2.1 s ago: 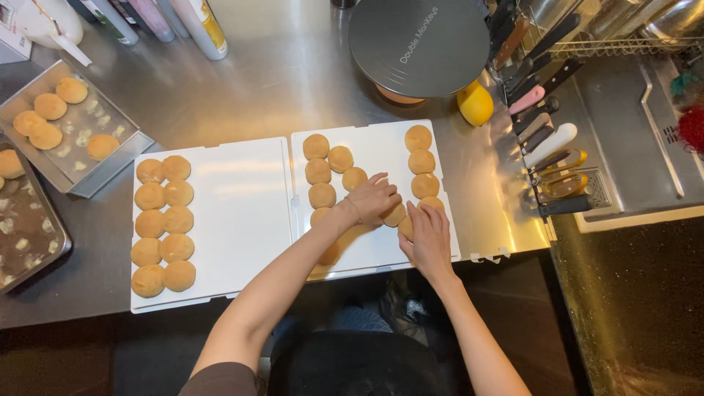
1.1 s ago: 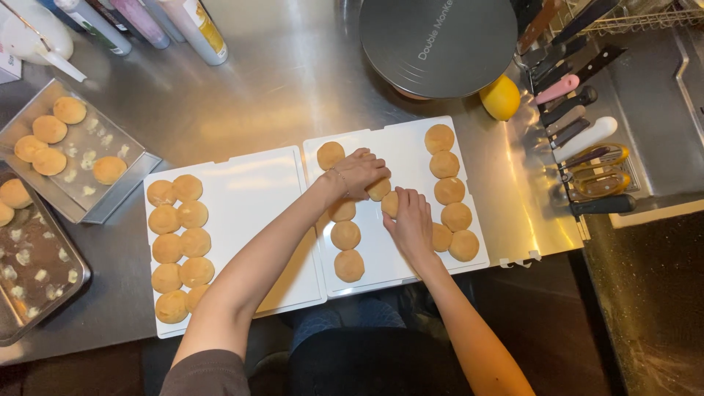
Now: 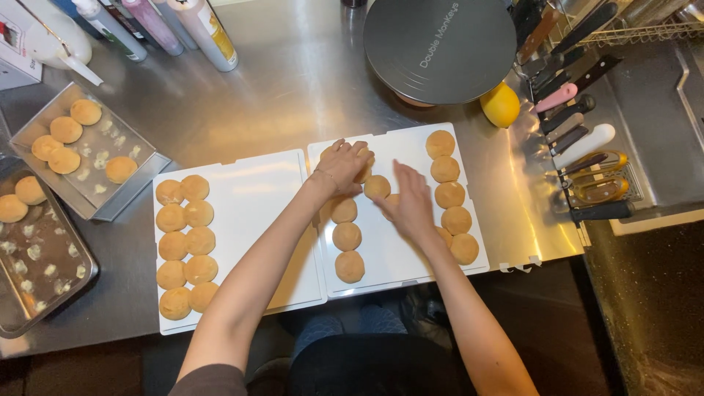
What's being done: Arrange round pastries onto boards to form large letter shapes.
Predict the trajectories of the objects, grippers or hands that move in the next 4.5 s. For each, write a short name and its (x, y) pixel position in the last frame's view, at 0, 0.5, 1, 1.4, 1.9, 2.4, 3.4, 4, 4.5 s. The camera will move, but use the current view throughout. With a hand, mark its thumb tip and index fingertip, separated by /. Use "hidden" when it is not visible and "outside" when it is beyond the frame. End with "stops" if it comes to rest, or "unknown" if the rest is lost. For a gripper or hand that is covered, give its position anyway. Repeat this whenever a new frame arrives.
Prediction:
round golden pastry: (362, 171) (372, 186) (385, 204) stops
round golden pastry: (377, 188) (398, 209) (400, 213) (402, 218) (406, 225) stops
round golden pastry: (415, 224) (413, 225) (414, 223) (417, 226) (426, 239) stops
left hand: (359, 192)/(371, 161) (387, 217)/(404, 202) (402, 236)/(420, 213) (402, 231)/(420, 213) (434, 266)/(443, 236) (356, 304)/(346, 281) (352, 289)/(322, 266) (358, 289)/(327, 265) (369, 286)/(353, 267)
right hand: (378, 201)/(395, 165) (407, 237)/(416, 209) (463, 247)/(481, 226) (420, 248)/(427, 218) (471, 251)/(486, 229) (491, 228)/(479, 214) (470, 256)/(484, 234) (448, 272)/(470, 242) (382, 259)/(383, 238)

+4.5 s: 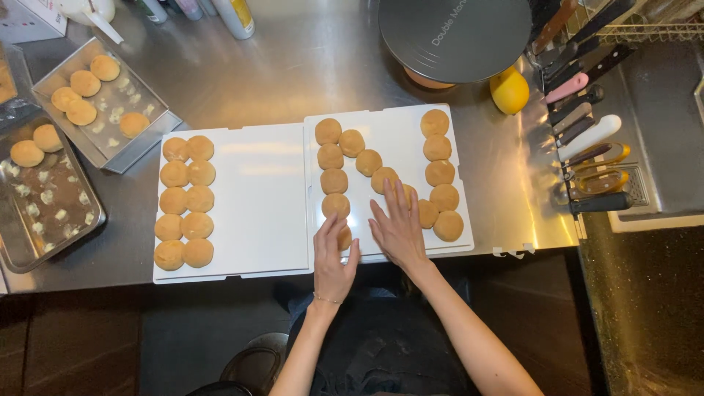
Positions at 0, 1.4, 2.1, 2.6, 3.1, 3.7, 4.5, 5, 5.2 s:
white paper tissue: hidden outside outside outside outside outside (384, 200) (368, 172) (379, 184)
left hand: (355, 243)/(341, 222) (439, 230)/(451, 212) outside outside outside outside (300, 299)/(303, 286) (281, 262)/(287, 256) (270, 259)/(277, 256)
right hand: (372, 222)/(375, 202) outside outside unknown

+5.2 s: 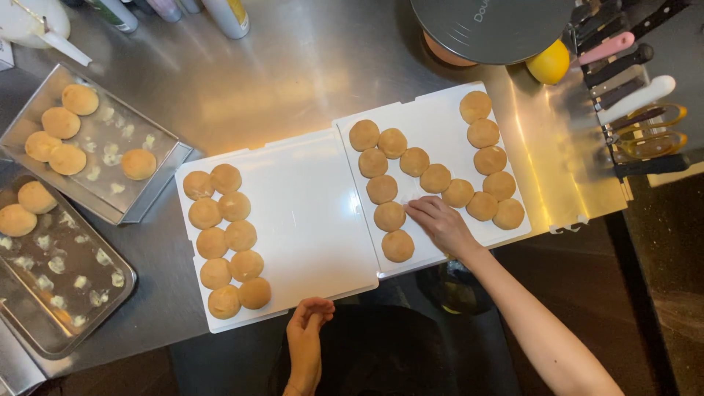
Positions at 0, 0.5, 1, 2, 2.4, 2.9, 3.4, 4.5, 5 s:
white paper tissue: (407, 207) (422, 224) (397, 170) (420, 270) (443, 304) (480, 289) hidden hidden hidden
left hand: (322, 307)/(328, 303) (309, 305)/(317, 298) (300, 302)/(310, 298) (393, 277)/(406, 271) (473, 310)/(474, 311) (454, 312)/(464, 319) (263, 310)/(277, 308) outside (54, 131)/(25, 114)
right hand: (417, 223)/(407, 209) (424, 238)/(413, 218) (391, 171)/(392, 168) (421, 278)/(419, 261) (484, 317)/(482, 307) (495, 298)/(498, 299) (421, 303)/(411, 304) (139, 232)/(144, 215) (168, 207)/(176, 194)

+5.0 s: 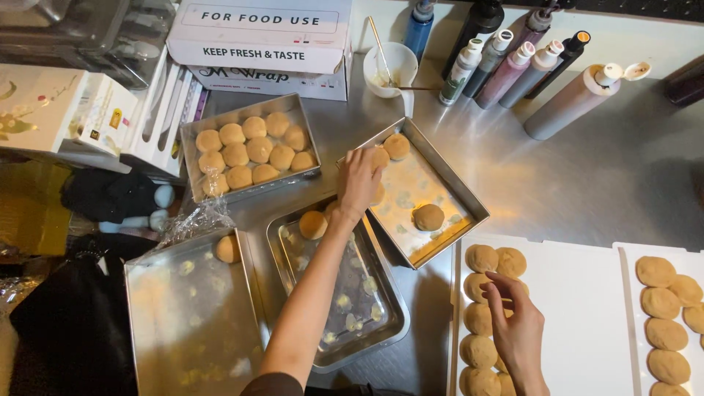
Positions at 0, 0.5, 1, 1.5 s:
crumpled clear plastic wrap: (198, 220) (198, 220) (178, 228) (223, 218)
left hand: (381, 168)/(374, 149) (277, 164)/(262, 147) (201, 212)/(203, 207) (236, 252)/(227, 240)
right hand: (491, 289)/(492, 277) (494, 283)/(494, 273) (471, 268)/(469, 258) (381, 259)/(378, 251)

